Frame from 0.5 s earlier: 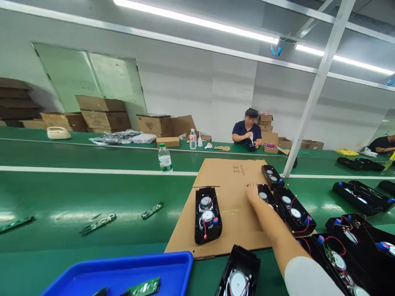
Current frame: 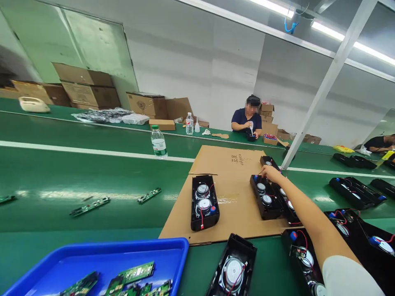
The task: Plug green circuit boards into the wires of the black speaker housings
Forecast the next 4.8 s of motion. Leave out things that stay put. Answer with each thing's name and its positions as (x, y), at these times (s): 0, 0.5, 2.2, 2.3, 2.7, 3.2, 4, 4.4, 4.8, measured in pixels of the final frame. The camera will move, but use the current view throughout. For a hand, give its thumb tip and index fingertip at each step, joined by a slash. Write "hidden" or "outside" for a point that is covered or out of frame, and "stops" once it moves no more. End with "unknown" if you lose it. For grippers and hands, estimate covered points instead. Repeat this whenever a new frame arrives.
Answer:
green circuit board: (149, 196) (149, 196) (166, 195) (163, 200) outside outside outside outside outside
right hand: (256, 178)/(256, 174) (268, 228)/(254, 225) unknown

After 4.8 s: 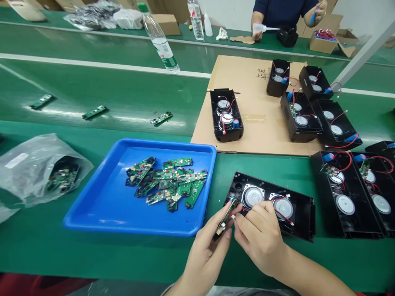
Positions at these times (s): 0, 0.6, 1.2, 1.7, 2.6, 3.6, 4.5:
green circuit board: (225, 219) (228, 218) (231, 220) (236, 239) (249, 205) (255, 212) (254, 204)
left hand: (229, 230)/(232, 204) (222, 219)/(230, 206) (220, 234)/(227, 219) (242, 242)/(236, 225) (251, 208)/(247, 193) (257, 214)/(267, 208) (257, 207)/(255, 196)
right hand: (238, 220)/(234, 227) (241, 220)/(236, 230) (243, 225)/(233, 224) (287, 209)/(290, 223) (272, 202)/(264, 206) (264, 204)/(264, 217) (270, 207)/(263, 217)

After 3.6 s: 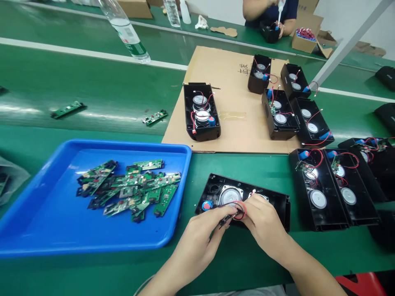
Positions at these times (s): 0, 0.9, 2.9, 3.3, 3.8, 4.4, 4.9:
black speaker housing: (244, 202) (244, 202) (379, 78) (343, 122) (350, 124) stops
black speaker housing: (311, 122) (311, 122) (311, 122) (311, 122) (331, 107) (243, 217) (232, 207)
green circuit board: (227, 217) (227, 208) hidden hidden hidden hidden hidden
green circuit board: (155, 118) (155, 118) hidden hidden hidden (161, 217) (153, 217)
left hand: (229, 219)/(241, 212) (229, 211)/(229, 199) unknown
right hand: (237, 208)/(238, 220) (244, 211)/(237, 221) (355, 97)/(394, 78) (336, 119)/(345, 116) (336, 96)/(341, 95) (265, 214)/(264, 214) (188, 273)/(199, 259)

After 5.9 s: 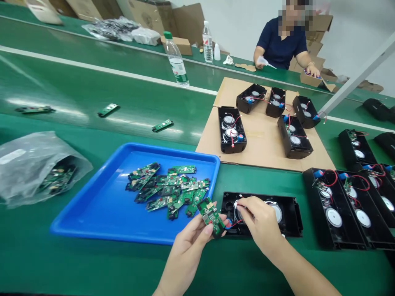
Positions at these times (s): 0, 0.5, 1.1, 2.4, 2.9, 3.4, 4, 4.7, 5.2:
green circuit board: (211, 217) (213, 218) (226, 210) (212, 211) (214, 232) (240, 245) (244, 226) (249, 221) (246, 227)
left hand: (215, 221)/(220, 211) (217, 220)/(219, 207) (225, 218)/(223, 205) (214, 216)/(213, 204) (223, 235)/(217, 224) (245, 250)/(245, 239) (250, 229)/(246, 216) (255, 225)/(256, 212) (251, 225)/(258, 217)
right hand: (241, 205)/(234, 210) (232, 213)/(229, 226) (222, 214)/(225, 224) unknown

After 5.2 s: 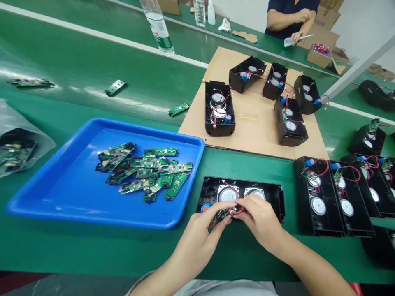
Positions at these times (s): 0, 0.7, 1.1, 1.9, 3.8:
black speaker housing: (241, 199) (241, 199) (241, 199) (241, 199) (351, 136)
green circuit board: (222, 215) (221, 211) (228, 210) (232, 210) hidden
left hand: (228, 214)/(238, 206) (226, 217)/(228, 204) (233, 214)/(234, 200) (234, 213)/(241, 201) (182, 106)/(180, 108)
right hand: (234, 211)/(230, 209) (245, 198)/(241, 202) (245, 210)/(238, 214) (240, 208)/(240, 210) (334, 119)/(345, 112)

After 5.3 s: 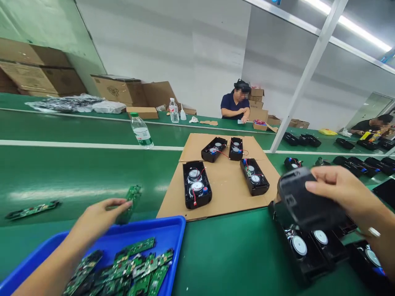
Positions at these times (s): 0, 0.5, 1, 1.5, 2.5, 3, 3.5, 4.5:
black speaker housing: (310, 201) outside (223, 262) (220, 253) stops
green circuit board: (128, 204) outside outside outside outside outside outside outside
left hand: (129, 204)/(126, 211) outside outside outside outside outside outside outside
right hand: (301, 186)/(320, 194) outside (190, 278)/(192, 278) (174, 279)/(177, 279) outside outside outside outside

